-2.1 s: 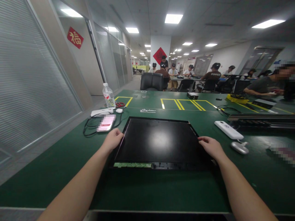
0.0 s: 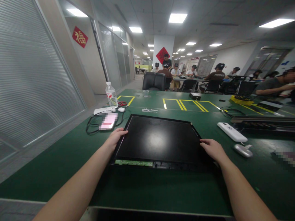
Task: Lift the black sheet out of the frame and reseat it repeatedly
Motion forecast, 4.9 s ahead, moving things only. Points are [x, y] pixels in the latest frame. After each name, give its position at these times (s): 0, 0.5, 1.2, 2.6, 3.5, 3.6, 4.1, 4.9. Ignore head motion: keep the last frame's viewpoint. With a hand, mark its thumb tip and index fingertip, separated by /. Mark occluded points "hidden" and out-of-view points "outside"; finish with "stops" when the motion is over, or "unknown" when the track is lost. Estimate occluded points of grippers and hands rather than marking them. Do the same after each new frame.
left hand: [129, 132]/[123, 130] [129, 130]/[124, 130] [130, 131]/[124, 128] [130, 127]/[130, 127] stops

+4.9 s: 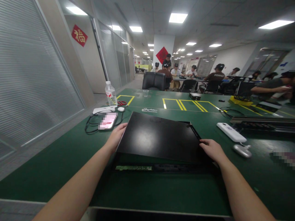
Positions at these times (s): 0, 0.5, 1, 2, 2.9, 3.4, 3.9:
black rectangular sheet: [160, 137] [160, 137] [160, 136] [164, 132] [173, 133] [201, 126] [223, 127]
left hand: [131, 127]/[131, 125] [132, 127]/[132, 124] [132, 129]/[132, 123] [128, 127]/[128, 119] [133, 129]/[131, 126] [132, 128]/[130, 128] [135, 131]/[132, 130]
right hand: [201, 144]/[198, 142] [201, 143]/[198, 142] [201, 143]/[199, 141] [204, 137]/[203, 135] [220, 138]/[217, 130] [229, 137]/[232, 134] [237, 139]/[247, 144]

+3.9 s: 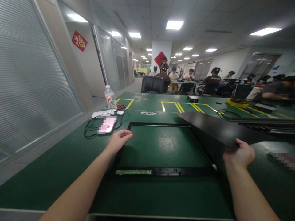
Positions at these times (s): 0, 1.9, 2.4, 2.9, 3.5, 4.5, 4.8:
black rectangular sheet: [220, 129] hidden [217, 130] [205, 126] [178, 130] [155, 133] [154, 134]
left hand: [134, 135]/[132, 134] [137, 140]/[136, 140] [137, 141]/[136, 141] [136, 138]/[134, 135] [124, 127]/[130, 127] [118, 130]/[118, 126] [117, 132]/[120, 122]

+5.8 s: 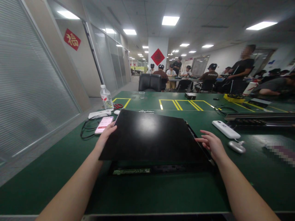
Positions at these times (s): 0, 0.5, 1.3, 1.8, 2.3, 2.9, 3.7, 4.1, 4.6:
black rectangular sheet: [152, 135] [153, 136] [154, 137] [154, 138] [156, 139] [158, 140] stops
left hand: [120, 126]/[121, 121] [120, 128]/[121, 123] [122, 130]/[122, 125] [123, 130]/[123, 125] [126, 132]/[124, 126] [129, 134]/[127, 128] stops
right hand: [200, 136]/[200, 131] [201, 136]/[200, 133] [201, 136]/[200, 133] [200, 136]/[199, 134] [202, 135]/[201, 134] [201, 137]/[200, 135] [200, 139]/[198, 138] stops

